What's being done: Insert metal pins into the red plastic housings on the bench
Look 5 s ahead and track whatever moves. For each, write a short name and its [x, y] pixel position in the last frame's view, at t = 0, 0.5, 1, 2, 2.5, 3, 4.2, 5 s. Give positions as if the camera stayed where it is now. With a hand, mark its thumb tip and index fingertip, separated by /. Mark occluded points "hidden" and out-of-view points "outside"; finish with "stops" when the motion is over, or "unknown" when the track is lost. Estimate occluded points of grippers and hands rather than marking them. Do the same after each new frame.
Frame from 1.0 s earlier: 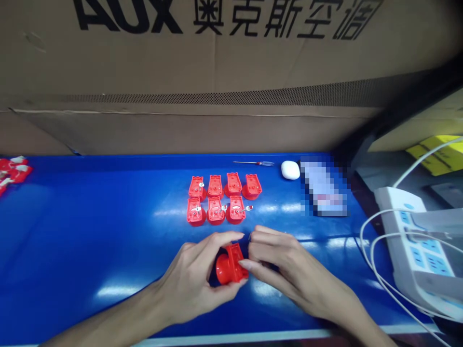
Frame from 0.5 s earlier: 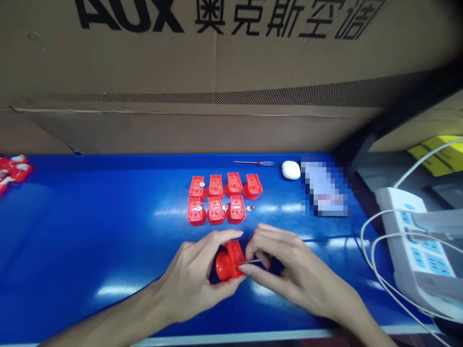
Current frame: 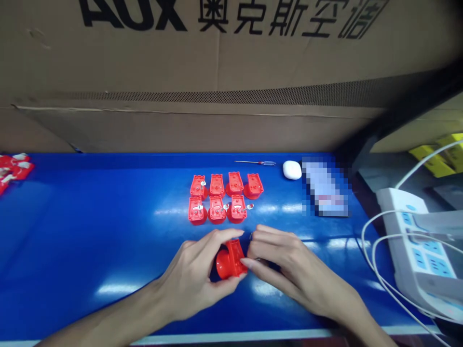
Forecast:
thin metal pin: [252, 260] [253, 260] [251, 258] [247, 254] [248, 254] [242, 256] [248, 251] [245, 260]
left hand: [237, 271]/[242, 235] [237, 269]/[242, 235] [236, 270]/[243, 236] [237, 267]/[241, 235] [235, 263]/[237, 231] [234, 263]/[239, 233] [237, 266]/[241, 236] [243, 277]/[240, 245]
right hand: [246, 264]/[260, 279] [247, 265]/[256, 270] [246, 263]/[259, 278] [248, 258]/[262, 272] [250, 259]/[249, 262] [249, 260]/[261, 273] [253, 256]/[243, 251] [249, 256]/[252, 260]

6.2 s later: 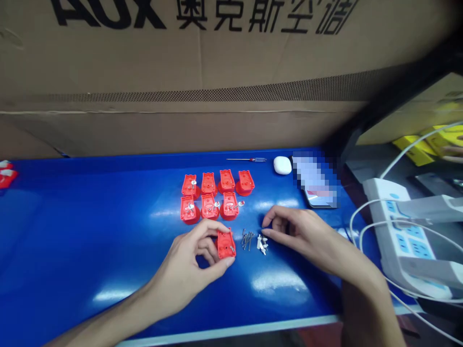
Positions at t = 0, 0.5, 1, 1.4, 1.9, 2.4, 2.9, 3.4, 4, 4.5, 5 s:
small white plastic piece: hidden hidden hidden hidden hidden [256, 228] [243, 255] [237, 252] [238, 252] [240, 256] [235, 251]
left hand: [233, 261]/[229, 236] [233, 261]/[231, 236] [228, 258]/[229, 238] [231, 260]/[231, 238] [228, 256]/[231, 245] [227, 259]/[233, 245] [230, 254]/[239, 247] [232, 252]/[239, 255] [233, 253]/[239, 256] [232, 254]/[238, 259] [231, 255]/[234, 242]
right hand: [263, 231]/[267, 230] [262, 238]/[269, 237] [265, 232]/[267, 230] [267, 225]/[270, 230] [262, 224]/[254, 221] [256, 235]/[257, 229] [244, 266]/[243, 256] [242, 260]/[239, 252] [243, 260]/[238, 254] [244, 262]/[236, 258] [239, 259]/[233, 250]

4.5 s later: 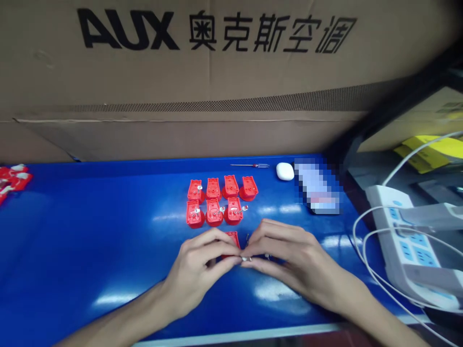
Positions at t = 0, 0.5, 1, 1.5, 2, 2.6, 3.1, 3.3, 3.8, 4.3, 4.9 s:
red plastic housing: [231, 242] [229, 250] [231, 251] [239, 252] [260, 208] [254, 209] stops
red plastic housing: [213, 188] [213, 188] [213, 188] [213, 188] [213, 188] [213, 188] [213, 188] [213, 188] [213, 188] [213, 188] [216, 177]
small white plastic piece: [246, 258] [242, 254] [241, 258] [254, 263] [272, 204] [265, 209] [267, 205] stops
left hand: [237, 258]/[243, 263] [236, 259]/[239, 245] [225, 263]/[231, 227] [232, 268]/[231, 230] [233, 265]/[233, 242] [232, 264]/[235, 240] [225, 267]/[236, 248] [226, 271]/[241, 259] [231, 273]/[245, 266] [206, 171]/[207, 171] [213, 172]/[210, 173]
right hand: [249, 265]/[241, 261] [244, 263]/[238, 254] [236, 268]/[233, 236] [247, 267]/[237, 239] [263, 219]/[262, 200] [258, 220]/[255, 201] [259, 221]/[257, 191] [258, 222]/[258, 192] [253, 217]/[255, 193] [258, 219]/[255, 185] [261, 221]/[261, 178]

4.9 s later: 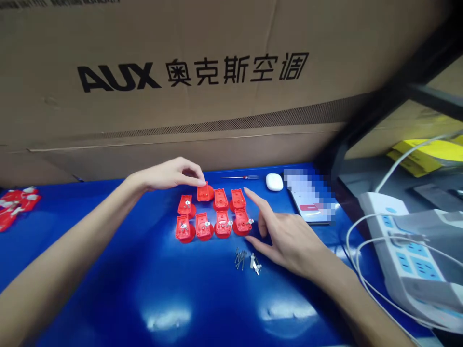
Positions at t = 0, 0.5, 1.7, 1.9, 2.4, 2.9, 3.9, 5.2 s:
red plastic housing: [205, 193] [221, 294] [225, 286] [223, 286] [224, 286] [224, 286] [223, 284] [222, 283]
left hand: [202, 188]/[201, 189] [207, 277]/[212, 279] [227, 296]/[235, 274] [223, 294]/[235, 275] [229, 299]/[234, 274] [230, 300]/[236, 272] [234, 298]/[235, 270] [226, 296]/[230, 262]
right hand: [252, 234]/[248, 192] [265, 239]/[266, 241] [247, 259]/[247, 261] [244, 261]/[245, 253] [245, 263]/[248, 256] [247, 262]/[249, 259] [243, 264]/[246, 264] [243, 270]/[233, 270]

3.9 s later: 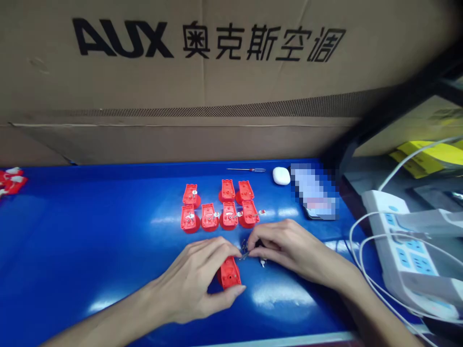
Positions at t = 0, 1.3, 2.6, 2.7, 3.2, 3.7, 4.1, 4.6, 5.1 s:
red plastic housing: [229, 274] [228, 272] [224, 263] stops
left hand: [240, 287]/[242, 260] [231, 285]/[237, 252] [231, 272]/[239, 238] [232, 271]/[240, 237] [230, 270]/[238, 237] [234, 275]/[241, 240] [235, 277]/[241, 241] [235, 276]/[242, 241] [235, 274]/[241, 244]
right hand: [250, 254]/[252, 254] [254, 260]/[243, 260] [247, 262]/[242, 258] [247, 262]/[242, 259] [244, 261]/[240, 258] [241, 260]/[247, 266] [239, 260]/[255, 271] [239, 262]/[254, 273] [241, 263]/[245, 268]

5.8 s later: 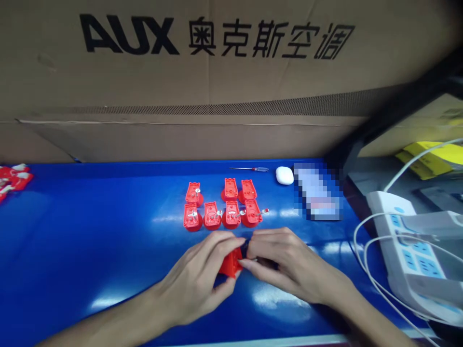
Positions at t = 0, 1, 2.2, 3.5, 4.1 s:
red plastic housing: [231, 263] [239, 275] [224, 243] [231, 265] [231, 267]
thin metal pin: hidden [246, 277] [217, 239] [238, 270] [239, 273]
left hand: [232, 273]/[243, 244] [243, 291]/[249, 258] [225, 250]/[234, 230] [226, 269]/[235, 256] [221, 247]/[220, 235]
right hand: [244, 265]/[259, 277] [250, 280]/[267, 286] [248, 249]/[258, 263] [263, 248]/[266, 249] [259, 249]/[262, 250]

